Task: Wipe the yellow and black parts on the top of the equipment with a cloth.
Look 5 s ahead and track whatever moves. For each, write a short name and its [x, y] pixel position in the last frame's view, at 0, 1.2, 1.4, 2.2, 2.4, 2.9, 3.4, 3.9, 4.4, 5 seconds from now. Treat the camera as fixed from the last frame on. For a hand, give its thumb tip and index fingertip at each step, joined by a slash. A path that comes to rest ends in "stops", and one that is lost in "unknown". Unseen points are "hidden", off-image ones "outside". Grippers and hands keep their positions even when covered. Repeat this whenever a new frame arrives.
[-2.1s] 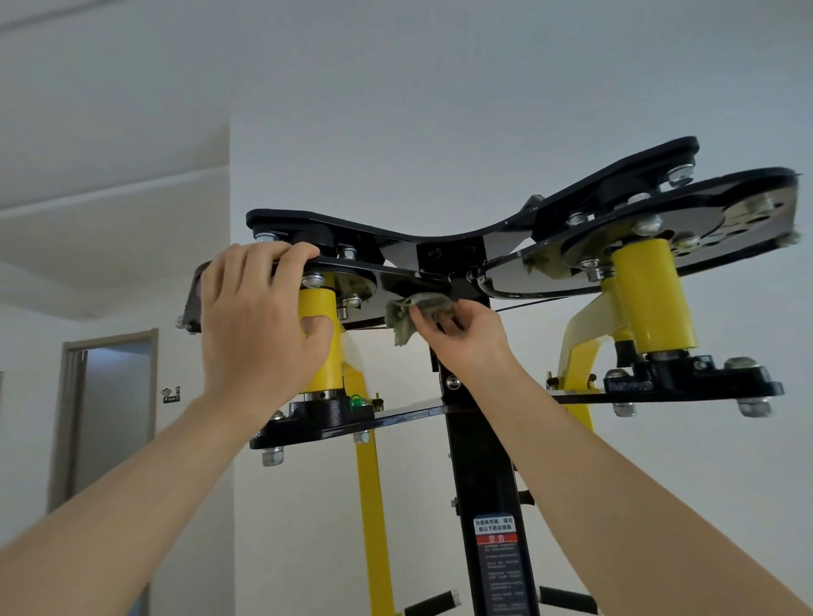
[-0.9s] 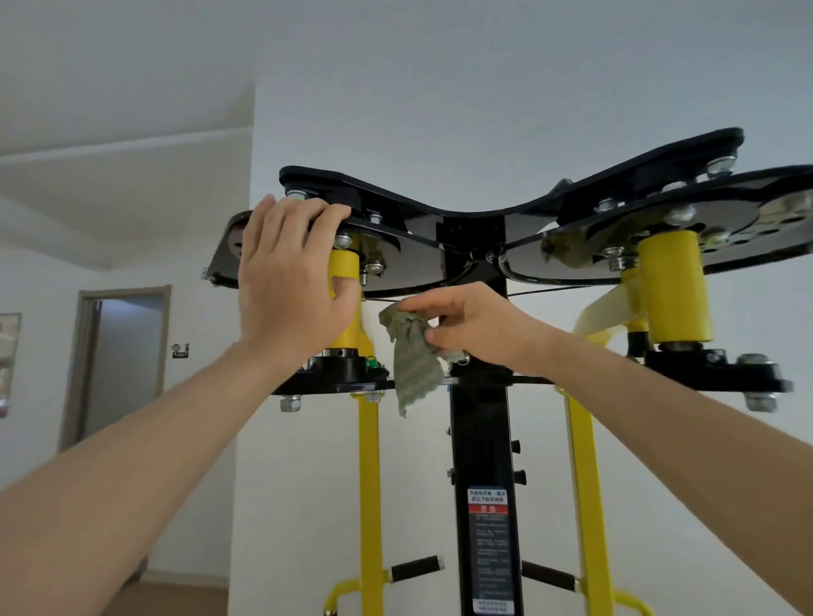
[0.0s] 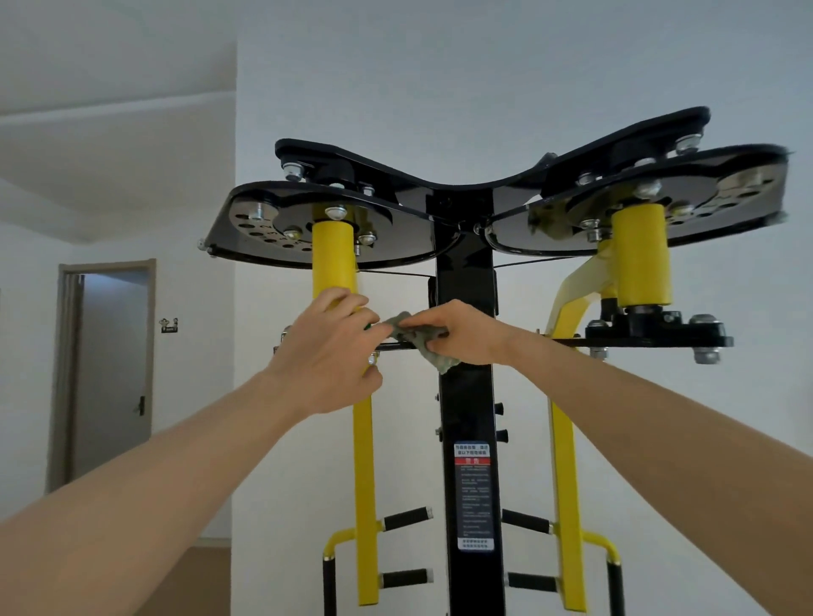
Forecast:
gray-green cleaning cloth: [422, 339] [458, 340] [498, 337] [575, 338] [591, 346] [580, 333] [554, 337] [572, 338] [603, 338] [598, 338]
left hand: [372, 366]/[375, 340] [391, 365]/[372, 348] [390, 362]/[374, 345] [589, 346]/[572, 296] [603, 332]/[596, 295] [595, 315]/[606, 318] [557, 346]/[568, 335] [577, 350]/[583, 332] [608, 347]/[616, 331] [597, 343]/[606, 331]
right hand: [437, 342]/[405, 327] [465, 372]/[442, 336] [508, 369]/[484, 334] [590, 347]/[556, 311] [611, 334]/[613, 291] [642, 309]/[647, 307] [651, 319]/[665, 311] [655, 318]/[667, 314] [652, 318]/[689, 268] [639, 319]/[666, 267]

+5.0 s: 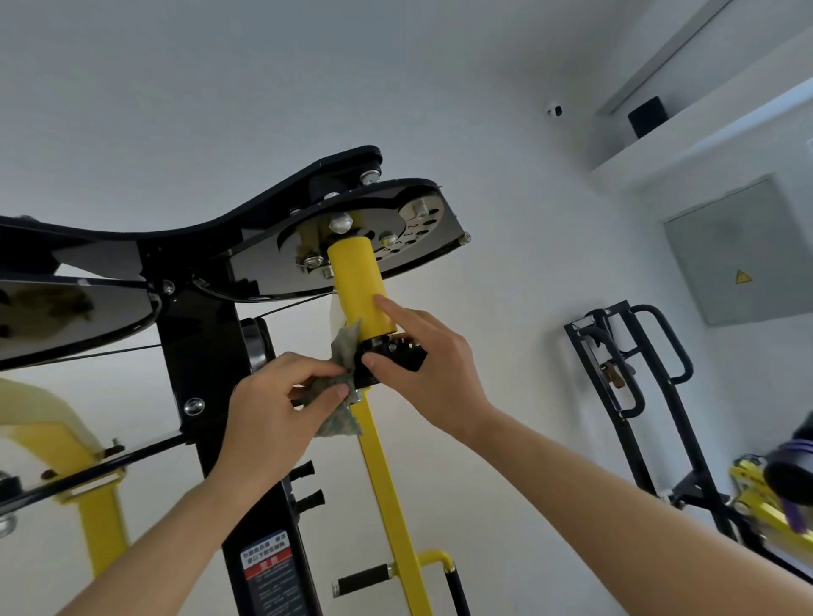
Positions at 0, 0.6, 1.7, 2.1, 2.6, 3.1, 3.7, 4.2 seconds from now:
gray-green cleaning cloth: [340, 382] [280, 401] [263, 400] [197, 416] [217, 413] [207, 364] [230, 377] [62, 185]
left hand: [341, 388]/[346, 373] [281, 389]/[296, 387] [240, 398]/[271, 387] [166, 419]/[194, 406] [200, 413]/[218, 394] [170, 384]/[178, 312] [86, 294]/[93, 308] outside
right hand: [369, 354]/[381, 296] [372, 352]/[386, 302] [331, 396]/[322, 387] [313, 404]/[323, 396] [293, 413]/[309, 390] [225, 345]/[215, 330] [219, 306]/[218, 301] [116, 148]/[129, 134]

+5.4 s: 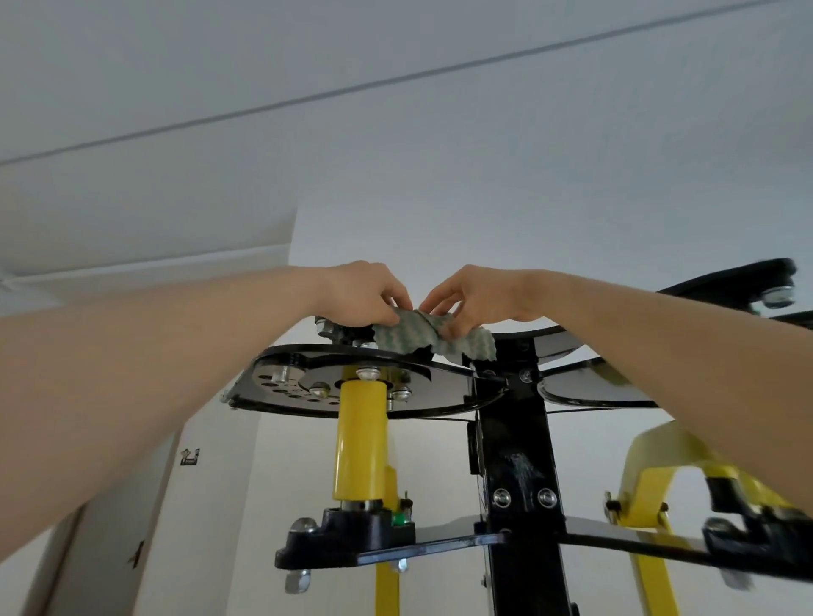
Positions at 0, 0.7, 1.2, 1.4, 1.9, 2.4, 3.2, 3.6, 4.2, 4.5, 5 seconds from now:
gray-green cleaning cloth: [429, 335] [534, 346] [628, 319] [668, 308] [639, 316] [542, 348] [444, 332] [456, 352] [429, 338] [503, 367] [553, 352]
left hand: [400, 315]/[413, 308] [504, 334]/[524, 327] [625, 303]/[627, 302] [656, 288]/[659, 290] [624, 317]/[623, 306] [508, 340]/[508, 330] [422, 321]/[422, 315] [396, 341]/[414, 346] [404, 341]/[412, 327] [469, 357]/[470, 357] [516, 355]/[532, 359]
right hand: [452, 341]/[419, 321] [587, 325]/[564, 324] [679, 288]/[666, 288] [736, 274]/[719, 274] [680, 288]/[680, 292] [579, 325]/[566, 321] [482, 336]/[482, 328] [472, 361]/[460, 353] [434, 357]/[429, 352] [509, 366]/[501, 364] [606, 340]/[623, 339]

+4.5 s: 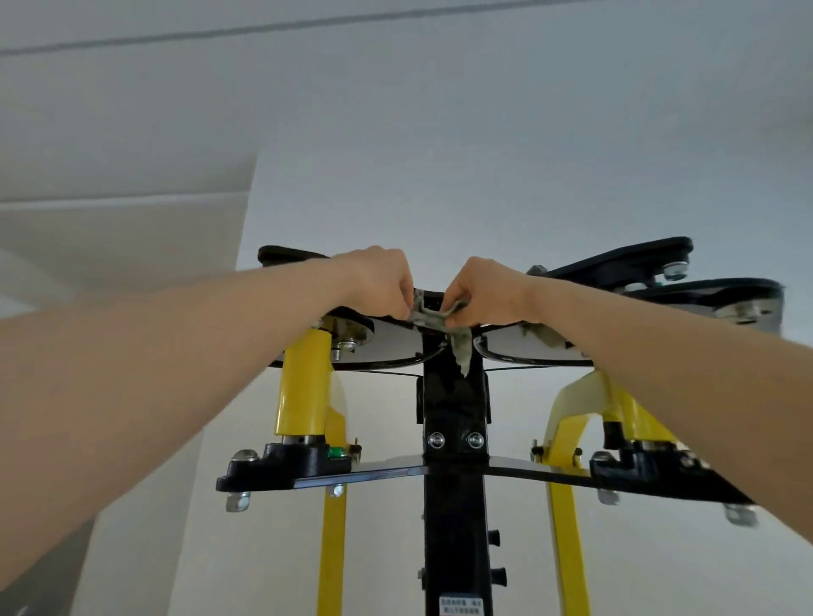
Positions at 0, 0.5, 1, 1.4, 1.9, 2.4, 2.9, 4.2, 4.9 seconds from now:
gray-green cleaning cloth: [442, 323] [490, 311] [527, 290] [596, 273] [730, 260] [761, 265] [781, 275] [789, 323] [765, 293]
left hand: [411, 312]/[413, 312] [457, 312]/[472, 317] [520, 302]/[515, 304] [590, 288]/[583, 286] [709, 264]/[705, 278] [723, 262]/[733, 271] [723, 264]/[746, 263] [743, 271]/[716, 292] [743, 310]/[714, 292]
right hand: [448, 322]/[441, 320] [535, 301]/[549, 302] [546, 288]/[555, 289] [614, 278]/[617, 277] [768, 277]/[753, 274] [798, 278]/[768, 278] [759, 272]/[755, 280] [757, 317]/[754, 317] [764, 287]/[740, 285]

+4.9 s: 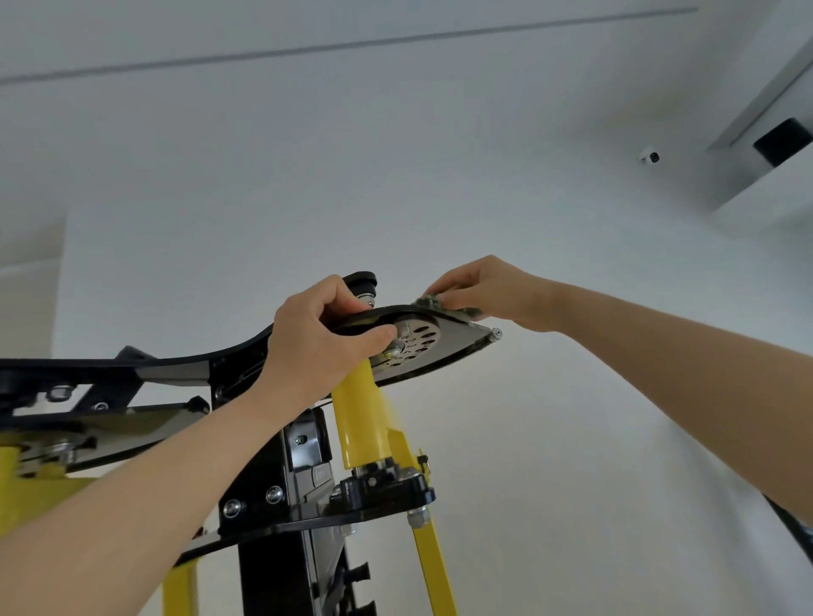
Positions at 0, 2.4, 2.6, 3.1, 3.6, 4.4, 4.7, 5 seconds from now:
gray-green cleaning cloth: [442, 306] [412, 378] [428, 372] [454, 351] [409, 376] [434, 365] [363, 453] [332, 508]
left hand: [392, 333]/[366, 322] [384, 383]/[378, 303] [382, 382]/[376, 302] [384, 383]/[374, 305] [376, 390]/[375, 300] [354, 397]/[358, 304] [301, 478]/[318, 425] [276, 568]/[294, 505]
right hand: [438, 301]/[426, 302] [418, 370]/[418, 364] [440, 363]/[430, 359] [458, 343]/[458, 342] [418, 369]/[418, 374] [440, 371]/[433, 364] [376, 462]/[365, 455] [334, 498]/[321, 484]

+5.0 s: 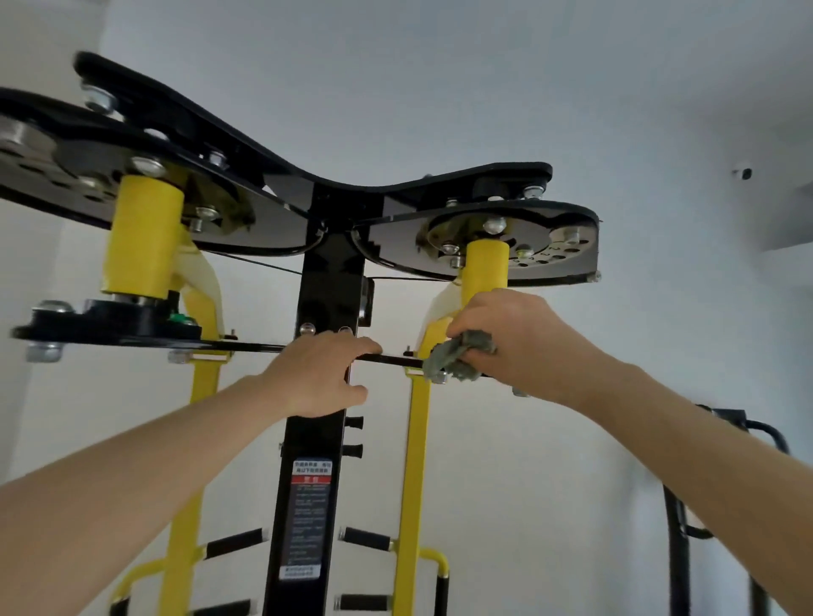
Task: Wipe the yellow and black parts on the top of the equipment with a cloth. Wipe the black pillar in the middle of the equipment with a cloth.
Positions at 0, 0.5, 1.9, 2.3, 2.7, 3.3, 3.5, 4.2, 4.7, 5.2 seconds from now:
gray-green cleaning cloth: [455, 356] [358, 358] [330, 305] [326, 315] [328, 315] [301, 522] [291, 538] [310, 476] [300, 525] [298, 528]
left hand: [366, 385]/[383, 345] [301, 385]/[307, 335] [293, 265]/[286, 265] [319, 284]/[301, 285] [331, 288]/[325, 289] [282, 472]/[291, 472] [265, 504]/[274, 496] [292, 476]/[280, 451] [289, 518]/[276, 501] [287, 516]/[275, 507]
right hand: [461, 349]/[448, 335] [364, 351]/[359, 346] [369, 274]/[380, 270] [357, 289]/[371, 281] [346, 289]/[339, 286] [333, 478]/[341, 459] [328, 517]/[328, 485] [329, 481]/[342, 440] [322, 521]/[335, 496] [313, 527]/[333, 501]

